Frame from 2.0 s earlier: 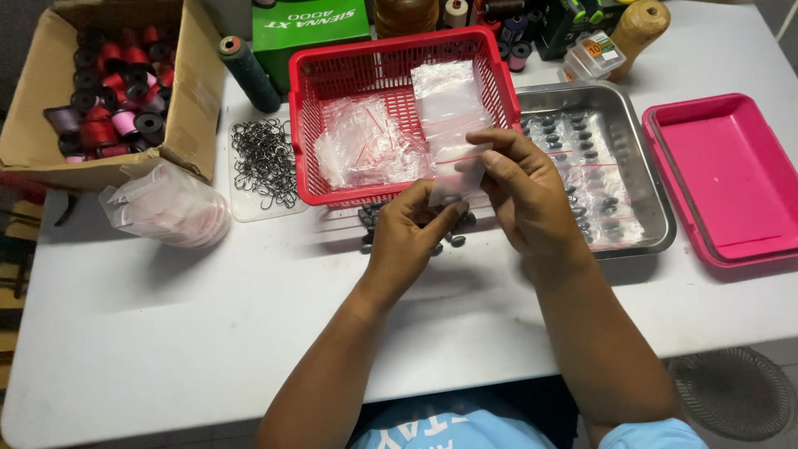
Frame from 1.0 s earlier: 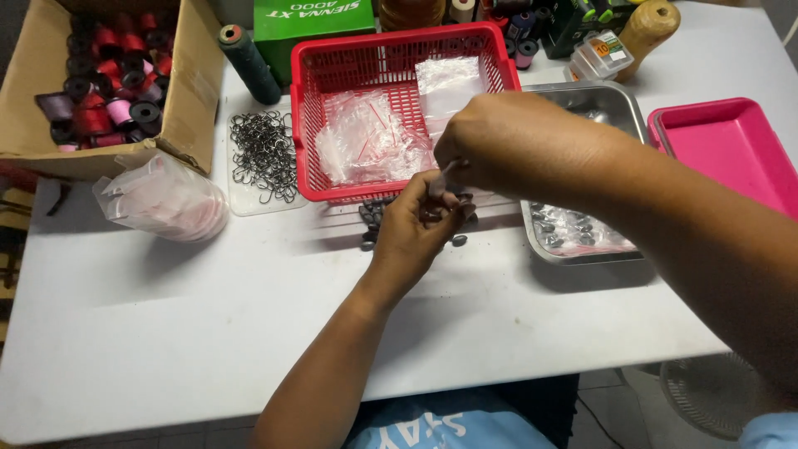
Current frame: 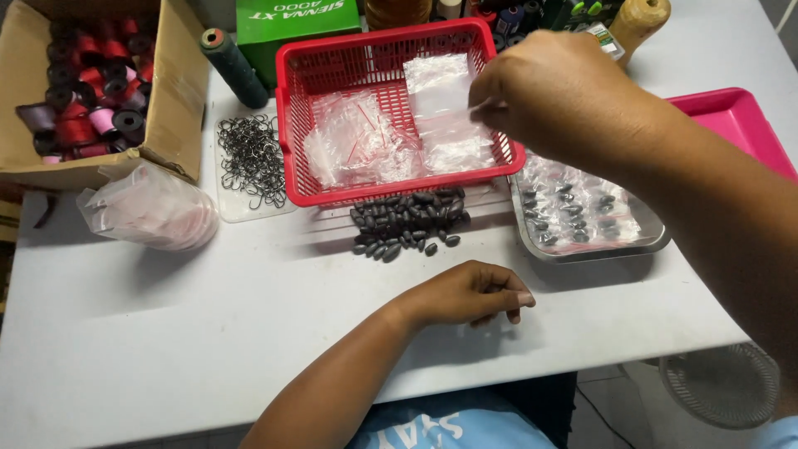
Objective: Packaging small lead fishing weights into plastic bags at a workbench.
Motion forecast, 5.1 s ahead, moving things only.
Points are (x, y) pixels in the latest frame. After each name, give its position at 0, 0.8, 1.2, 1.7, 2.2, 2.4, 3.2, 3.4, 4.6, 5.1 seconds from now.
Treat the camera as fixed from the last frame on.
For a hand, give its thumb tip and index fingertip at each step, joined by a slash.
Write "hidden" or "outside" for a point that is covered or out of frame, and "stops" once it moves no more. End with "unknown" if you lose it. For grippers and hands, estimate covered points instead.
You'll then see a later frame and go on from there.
small zip bag of lead weights: (481, 132) (490, 169) (474, 179) (461, 194) (465, 192) (464, 190) (593, 144) (615, 166) (615, 175) (616, 178)
left hand: (528, 300)/(528, 310) (528, 300)/(527, 310) (482, 231)/(478, 201) (482, 222)/(483, 215) (483, 220)/(481, 212) (481, 218)/(481, 213) (516, 273)/(519, 264) (515, 271)/(518, 262) (511, 267)/(518, 263) (512, 265)/(518, 263)
right hand: (487, 115)/(483, 113) (479, 160)/(477, 157) (482, 183)/(494, 197) (458, 206)/(456, 205) (460, 207)/(461, 209) (460, 207)/(460, 208) (575, 126)/(573, 123) (606, 141)/(593, 148) (607, 180)/(604, 189) (606, 179)/(599, 187)

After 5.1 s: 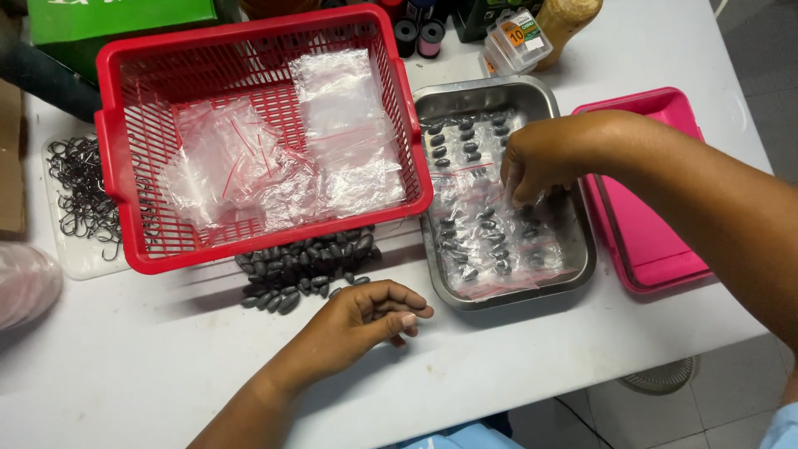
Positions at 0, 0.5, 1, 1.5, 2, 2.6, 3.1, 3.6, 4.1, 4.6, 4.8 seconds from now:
left hand: (413, 320)/(425, 311) (417, 323)/(425, 310) (417, 326)/(428, 310) (416, 323)/(424, 305) (416, 326)/(427, 308) (416, 326)/(427, 310) (417, 328)/(428, 310) (418, 330)/(427, 314) (420, 335)/(429, 312) (421, 341)/(428, 319) (425, 347)/(433, 331)
right hand: (523, 204)/(517, 210) (531, 210)/(540, 205) (532, 213)/(543, 213) (541, 225)/(533, 215) (558, 214)/(544, 193) (537, 226)/(535, 219) (545, 224)/(535, 206) (515, 222)/(506, 206) (501, 226)/(485, 214) (492, 254)/(464, 237) (435, 323)/(421, 302)

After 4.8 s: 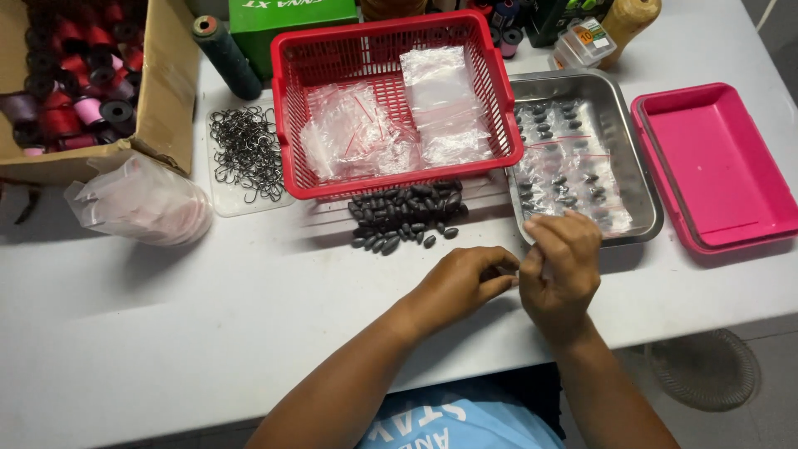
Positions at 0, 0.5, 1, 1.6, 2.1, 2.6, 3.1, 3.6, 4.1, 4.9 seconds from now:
oval lead fishing weight: hidden hidden (425, 231) (409, 140) (406, 156) (412, 160) (421, 167) (424, 168) (427, 175) (421, 185)
left hand: (514, 281)/(519, 269) (430, 245)/(430, 243) (425, 245)/(430, 237) (411, 146)/(407, 138) (412, 159)/(411, 141) (416, 163)/(415, 141) (424, 171)/(424, 152) (426, 178)/(430, 162) (425, 179)/(432, 165) (441, 184)/(413, 183)
right hand: (535, 243)/(524, 224) (492, 287)/(478, 271) (488, 287)/(476, 274) (419, 246)/(413, 241) (399, 251)/(395, 248) (411, 245)/(405, 247) (410, 244)/(409, 251) (411, 245)/(407, 245) (411, 246)/(405, 247) (403, 251)/(407, 245)

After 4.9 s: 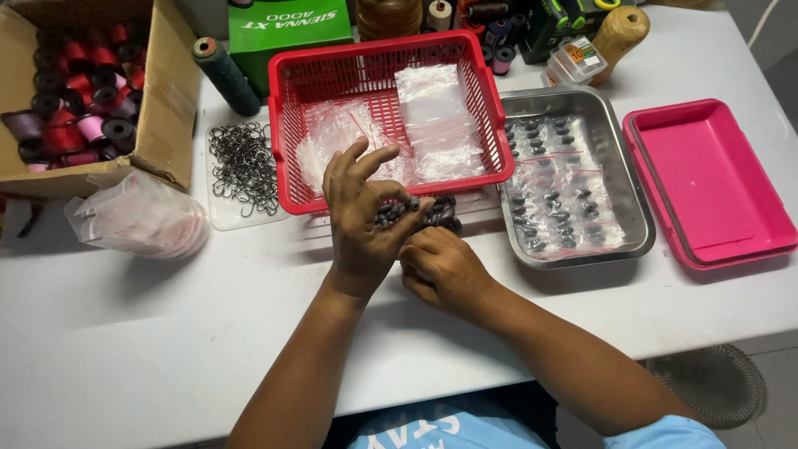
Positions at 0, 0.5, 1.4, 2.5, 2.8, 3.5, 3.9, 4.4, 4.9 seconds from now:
oval lead fishing weight: (414, 202) (427, 192) (403, 197) (422, 193) (434, 200) (424, 214) (438, 202) (427, 217) (427, 197)
left hand: (433, 201)/(406, 200) (429, 199)/(433, 186) (412, 195)/(398, 203) (429, 202)/(428, 188) (435, 205)/(435, 190) (448, 213)/(423, 207) (441, 210)/(439, 195) (448, 216)/(428, 207) (436, 205)/(431, 188)

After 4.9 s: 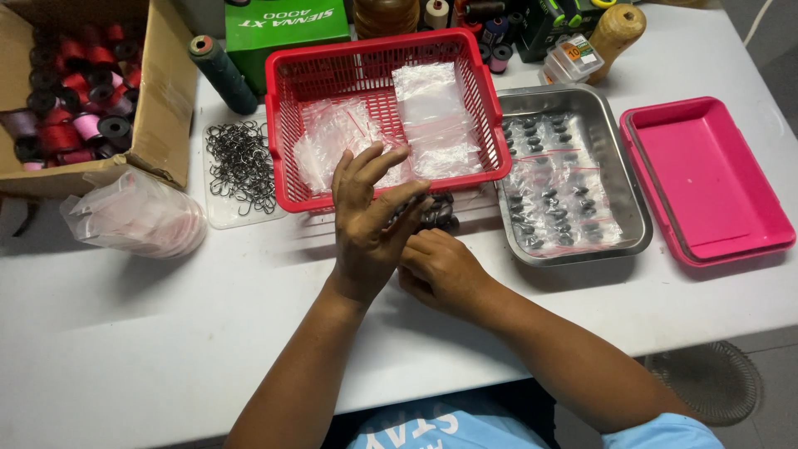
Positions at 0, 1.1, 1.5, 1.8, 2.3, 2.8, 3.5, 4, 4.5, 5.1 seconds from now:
oval lead fishing weight: (424, 193) (401, 180) (400, 169) (413, 185) (412, 184) (418, 179) (419, 160) stops
thin bent wire pin: hidden hidden (528, 153) (449, 165) (438, 183) (435, 172) (431, 139) (430, 135) (429, 138) (427, 141)
left hand: (433, 201)/(428, 184) (395, 176)/(408, 167) (403, 176)/(407, 157) (416, 193)/(417, 175) (415, 189)/(416, 175) (416, 189)/(418, 171) (414, 169)/(417, 164) stops
right hand: (393, 267)/(397, 265) (480, 170)/(501, 163) (567, 155)/(551, 149) (474, 162)/(466, 154) (448, 182)/(446, 176) (438, 167)/(438, 160) (425, 125)/(425, 125) (421, 123)/(423, 125) (418, 129)/(417, 132) (416, 131)/(414, 130)

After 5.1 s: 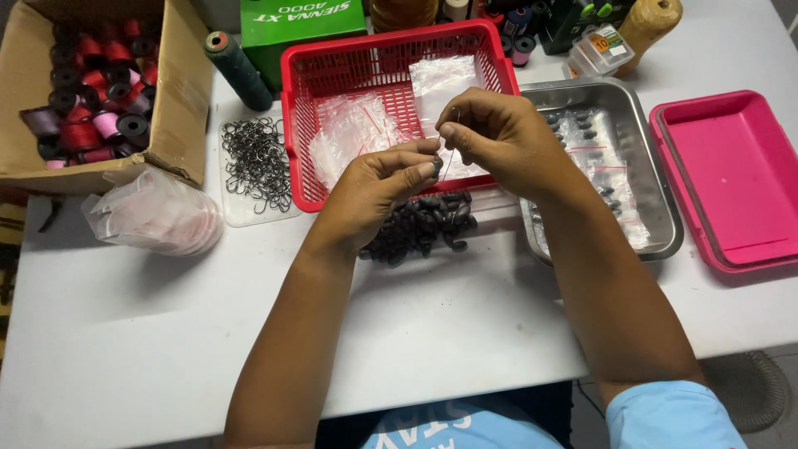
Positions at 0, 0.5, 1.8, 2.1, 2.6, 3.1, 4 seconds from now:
thin bent wire pin: (449, 140) (449, 140) (449, 147) (446, 156) (447, 157) (451, 147) (564, 67)
left hand: (431, 166)/(437, 161) (431, 166)/(438, 161) (433, 171)/(439, 163) (432, 170)/(438, 163) (430, 165)/(436, 160) (433, 172)/(439, 165) (441, 180)/(440, 168)
right hand: (438, 129)/(436, 127) (439, 127)/(434, 127) (435, 137)/(433, 135) (432, 146)/(430, 145) (432, 146)/(430, 143) (439, 139)/(434, 133) (589, 31)/(592, 36)

